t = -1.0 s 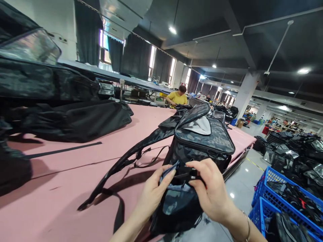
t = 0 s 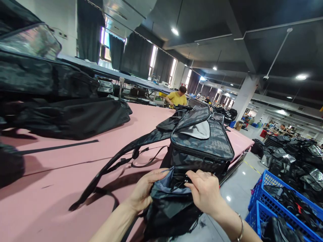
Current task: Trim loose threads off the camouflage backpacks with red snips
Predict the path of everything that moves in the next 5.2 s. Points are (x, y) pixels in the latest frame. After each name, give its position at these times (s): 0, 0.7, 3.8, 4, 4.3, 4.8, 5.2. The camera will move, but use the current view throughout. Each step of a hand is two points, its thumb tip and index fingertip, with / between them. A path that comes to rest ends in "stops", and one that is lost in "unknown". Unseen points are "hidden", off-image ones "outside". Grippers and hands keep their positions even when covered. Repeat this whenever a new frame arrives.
camouflage backpack: (193, 165) (195, 166) (174, 149) (175, 150) (176, 151) (134, 168) (101, 180)
red thread snips: (186, 178) (190, 176) (208, 161) (209, 162) (212, 168) (224, 150) (195, 194)
left hand: (172, 177)/(172, 174) (173, 173)/(171, 173) (137, 181)/(139, 180) (137, 179)/(139, 171) (148, 165)/(141, 174) (155, 178)/(146, 208) (153, 192)/(154, 213)
right hand: (188, 182)/(185, 176) (191, 178)/(188, 175) (204, 154)/(202, 145) (204, 155)/(203, 146) (207, 161)/(206, 151) (221, 143)/(217, 144) (189, 197)/(187, 185)

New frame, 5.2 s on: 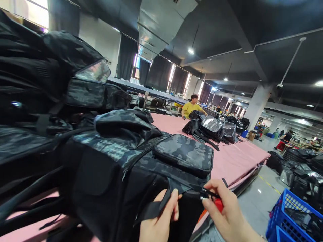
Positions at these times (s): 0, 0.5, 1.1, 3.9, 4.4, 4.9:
red thread snips: (211, 196) (203, 180) (201, 178) (201, 173) (207, 191) outside
right hand: (206, 199)/(204, 188) (202, 180)/(199, 179) (196, 176)/(196, 177) (196, 175)/(199, 165) (204, 196)/(206, 184) outside

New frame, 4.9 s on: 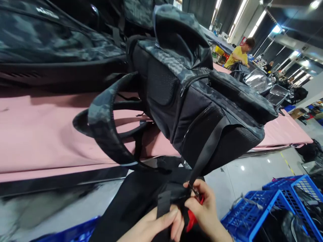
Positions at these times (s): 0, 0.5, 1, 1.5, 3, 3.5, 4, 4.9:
red thread snips: (196, 196) (190, 208) (190, 191) (189, 201) (194, 203) (195, 191) (185, 198) (187, 199)
left hand: (181, 207)/outside (187, 220)/outside (173, 196)/(172, 200) (171, 203)/(173, 200) unknown
right hand: (182, 200)/(184, 189) (176, 211)/(181, 217) (188, 195)/(186, 188) (183, 207)/(183, 199) (177, 211)/(183, 206) (189, 198)/(190, 187) (183, 205)/(183, 196) (183, 205)/(183, 197)

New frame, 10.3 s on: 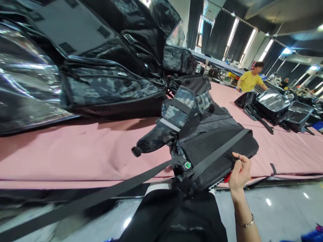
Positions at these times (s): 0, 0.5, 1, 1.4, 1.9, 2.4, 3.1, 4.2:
red thread snips: (235, 165) (215, 227) (208, 225) (199, 234) (198, 233) (200, 229) (198, 230) (196, 228)
right hand: (239, 160)/(238, 155) (205, 231)/(202, 229) (195, 225)/(196, 233) (193, 241)/(197, 224) (193, 237)/(192, 231) (195, 234)/(196, 225) (192, 237)/(194, 225) (190, 238)/(192, 224)

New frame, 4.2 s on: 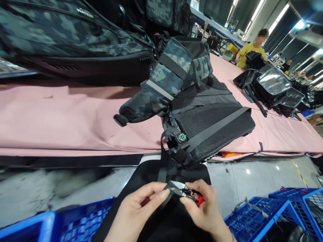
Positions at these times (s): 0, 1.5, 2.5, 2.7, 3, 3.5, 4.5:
red thread snips: (189, 193) (185, 185) (188, 193) (189, 193) (194, 191) (190, 199) (192, 199)
left hand: (169, 191)/(168, 192) (164, 193)/(163, 190) (165, 201)/(165, 200) (165, 202)/(165, 203) (165, 198)/(163, 207) (166, 197)/(159, 214) (164, 196)/(158, 209)
right hand: (183, 201)/(185, 190) (174, 187)/(178, 185) (181, 203)/(179, 193) (182, 200)/(179, 194) (189, 199)/(186, 194) (182, 209)/(181, 198) (184, 209)/(184, 199)

